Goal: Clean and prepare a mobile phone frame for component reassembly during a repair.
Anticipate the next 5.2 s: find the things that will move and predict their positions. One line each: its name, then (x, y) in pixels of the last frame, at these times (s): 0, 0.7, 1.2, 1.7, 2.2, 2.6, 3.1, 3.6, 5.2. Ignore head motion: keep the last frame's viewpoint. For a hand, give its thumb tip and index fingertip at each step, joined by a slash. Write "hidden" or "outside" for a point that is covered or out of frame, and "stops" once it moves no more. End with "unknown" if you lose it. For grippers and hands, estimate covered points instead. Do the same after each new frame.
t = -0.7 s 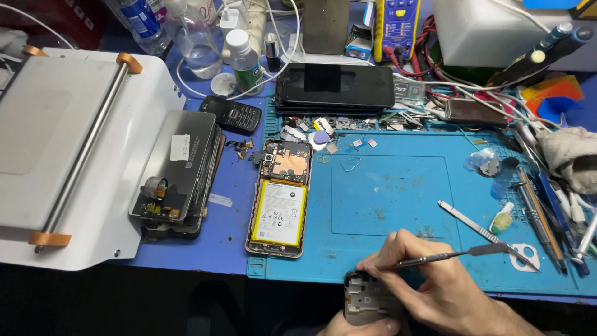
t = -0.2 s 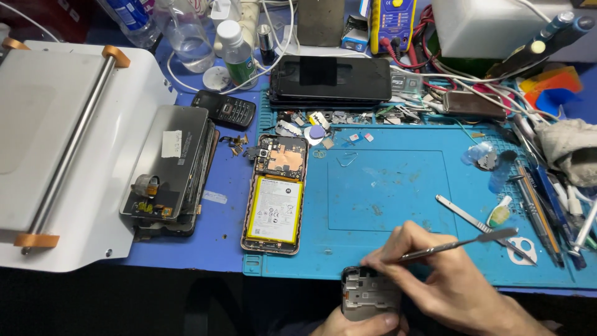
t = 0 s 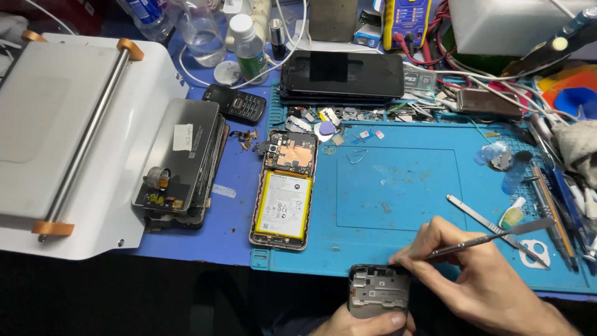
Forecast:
gray phone frame with black rim: (379, 294) (377, 314) (381, 305) (382, 302) (383, 307) (384, 309) (383, 307) (381, 306) hidden
double-ended metal scraper tool: (471, 244) (508, 260) (500, 258) (493, 273) (466, 274) (460, 272) (464, 272) (468, 270) (494, 272)
left hand: (397, 320)/(405, 323) (398, 321)/(408, 331) (401, 311)/(411, 322) (401, 309)/(412, 309) (402, 315)/(411, 319) stops
right hand: (401, 267)/(412, 266) (452, 273)/(461, 262) (462, 257)/(475, 247) (454, 271)/(455, 265) (446, 281)/(447, 273) (449, 282)/(447, 269) (446, 274)/(447, 263) (444, 270)/(443, 270) (421, 264)/(441, 266)

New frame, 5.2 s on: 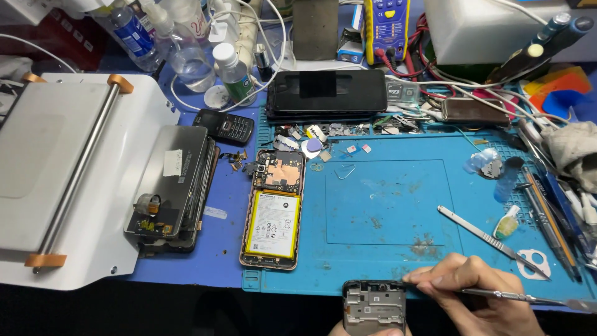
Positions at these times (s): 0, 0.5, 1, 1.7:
gray phone frame with black rim: hidden hidden (371, 308) (376, 295)
double-ended metal scraper tool: (499, 295) (499, 289) (486, 286) (476, 275)
right hand: (421, 289)/(442, 290) (425, 284)/(443, 284) (431, 276)/(440, 274) (416, 271)/(408, 246)

